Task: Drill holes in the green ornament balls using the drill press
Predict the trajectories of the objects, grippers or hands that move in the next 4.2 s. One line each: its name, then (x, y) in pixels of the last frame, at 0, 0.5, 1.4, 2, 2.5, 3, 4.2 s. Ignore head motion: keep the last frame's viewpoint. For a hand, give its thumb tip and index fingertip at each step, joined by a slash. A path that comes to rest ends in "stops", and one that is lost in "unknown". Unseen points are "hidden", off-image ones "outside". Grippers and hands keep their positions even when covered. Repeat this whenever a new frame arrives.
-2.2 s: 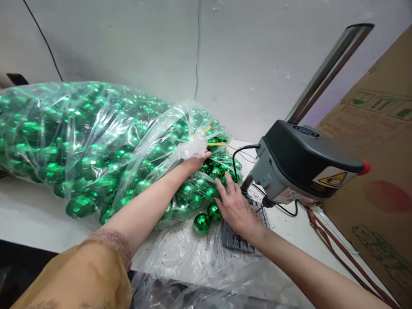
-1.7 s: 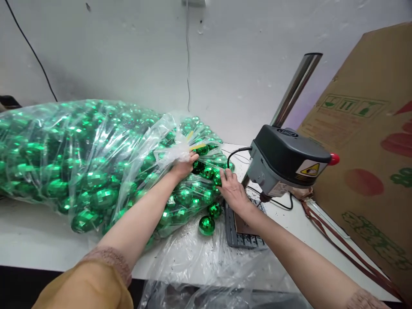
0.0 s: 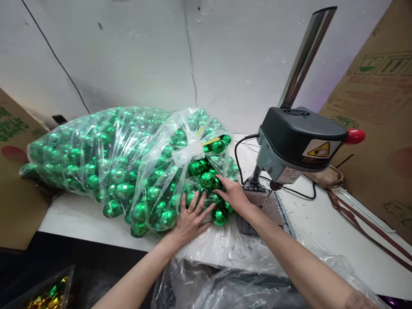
large clear bag of green ornament balls: (132, 165) (138, 160) (148, 160) (145, 150) (143, 149) (148, 157) (146, 160)
left hand: (211, 220)/(216, 203) (202, 204)/(210, 198) (168, 232)/(180, 222) (174, 181)/(175, 173) (175, 173)/(178, 166) (195, 207)/(208, 202) (202, 188)/(207, 176)
right hand: (213, 188)/(214, 178) (217, 184)/(220, 174) (218, 186)/(219, 172) (217, 180)/(221, 168) (220, 175)/(226, 166) (225, 179)/(229, 174) (219, 186)/(222, 179)

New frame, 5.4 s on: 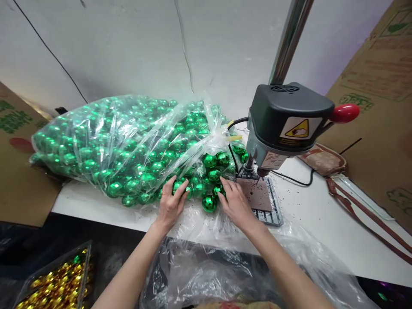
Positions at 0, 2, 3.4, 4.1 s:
large clear bag of green ornament balls: (136, 150) (152, 147) stops
green faceted ornament ball: hidden (246, 212) (252, 185) (253, 188)
left hand: (185, 192)/(189, 182) (247, 215)/(242, 198) (256, 191)/(250, 176) (259, 195)/(252, 179)
right hand: (220, 191)/(218, 177) outside (366, 141)/(349, 143) (380, 73)/(354, 93)

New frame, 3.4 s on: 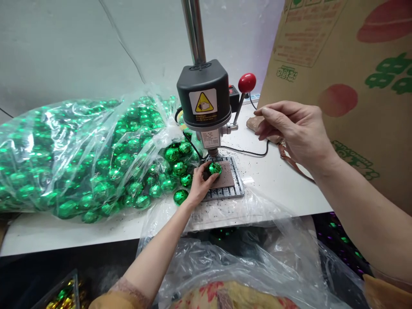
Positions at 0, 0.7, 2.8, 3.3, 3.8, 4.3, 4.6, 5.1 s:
drill press lever with red knob: (247, 83) (247, 85) (271, 86) (263, 84) (245, 85) (258, 127) (260, 136) (260, 145)
right hand: (262, 109)/(256, 113) (260, 46)/(248, 67) unknown

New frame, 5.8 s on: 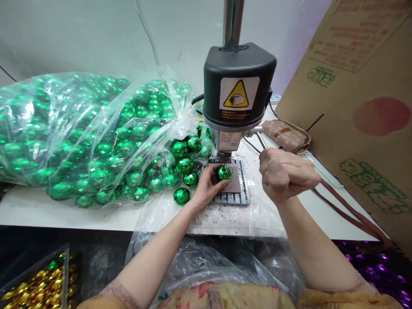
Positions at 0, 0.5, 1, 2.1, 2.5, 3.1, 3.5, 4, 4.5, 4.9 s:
drill press lever with red knob: (277, 169) (293, 118) (292, 119) (288, 96) (286, 82) (285, 143) (282, 159) (276, 166) (293, 112) (294, 111)
green faceted ornament ball: (224, 173) (222, 200) hidden hidden hidden hidden hidden hidden hidden hidden
green faceted ornament ball: (182, 196) (182, 196) (182, 197) (221, 173) (226, 174) (227, 173) (226, 171) (228, 171) (240, 201) (254, 250)
left hand: (228, 180)/(223, 166) (229, 206)/(218, 190) (190, 204)/(189, 194) (224, 177)/(217, 165) (229, 178)/(223, 164) (229, 178)/(222, 165) (229, 178)/(222, 166) (229, 178)/(222, 165) (240, 213)/(230, 196) (206, 198)/(207, 191)
right hand: (264, 160)/(275, 182) (299, 74)/(286, 133) (305, 73)/(287, 135) (291, 44)/(286, 104) (285, 32)/(287, 79) (292, 111)/(285, 157) (283, 136)/(277, 169) (268, 153)/(283, 177) (296, 63)/(286, 121) (313, 67)/(284, 125)

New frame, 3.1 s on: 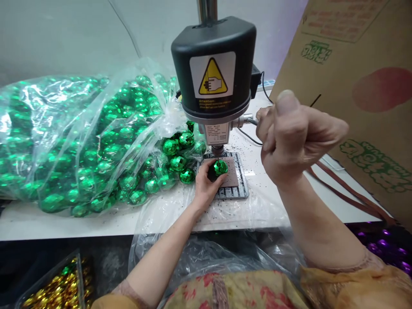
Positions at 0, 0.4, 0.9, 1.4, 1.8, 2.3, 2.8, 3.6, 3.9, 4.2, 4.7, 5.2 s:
drill press lever with red knob: (278, 130) (275, 148) (270, 155) (285, 95) (285, 94) (287, 96) (295, 94) (296, 84) (283, 66) (284, 68) (279, 130) (273, 147)
green faceted ornament ball: (220, 168) (219, 167) (220, 167) (228, 203) (242, 261) hidden hidden hidden hidden hidden hidden hidden
green faceted ornament ball: (187, 176) (187, 176) (187, 176) (187, 176) (187, 176) (192, 174) (212, 168) (215, 166) (220, 167) stops
left hand: (225, 173)/(217, 160) (225, 173)/(217, 160) (225, 173)/(217, 160) (238, 207)/(226, 191) (202, 196)/(203, 188) (195, 177)/(190, 167) (215, 171)/(214, 161) (222, 171)/(213, 160) (225, 171)/(218, 160) stops
right hand: (278, 93)/(276, 148) (271, 124)/(269, 161) (258, 144)/(277, 169) (275, 25)/(274, 106) unknown

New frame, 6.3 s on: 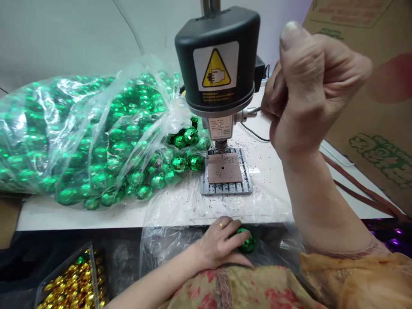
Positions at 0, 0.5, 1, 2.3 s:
drill press lever with red knob: (288, 86) (287, 88) (302, 84) (292, 102)
green faceted ornament ball: (196, 163) (200, 161) (212, 161) (224, 162)
left hand: (256, 267)/(250, 234) (202, 168)/(202, 155) (213, 166)/(206, 153) (227, 171)/(219, 156)

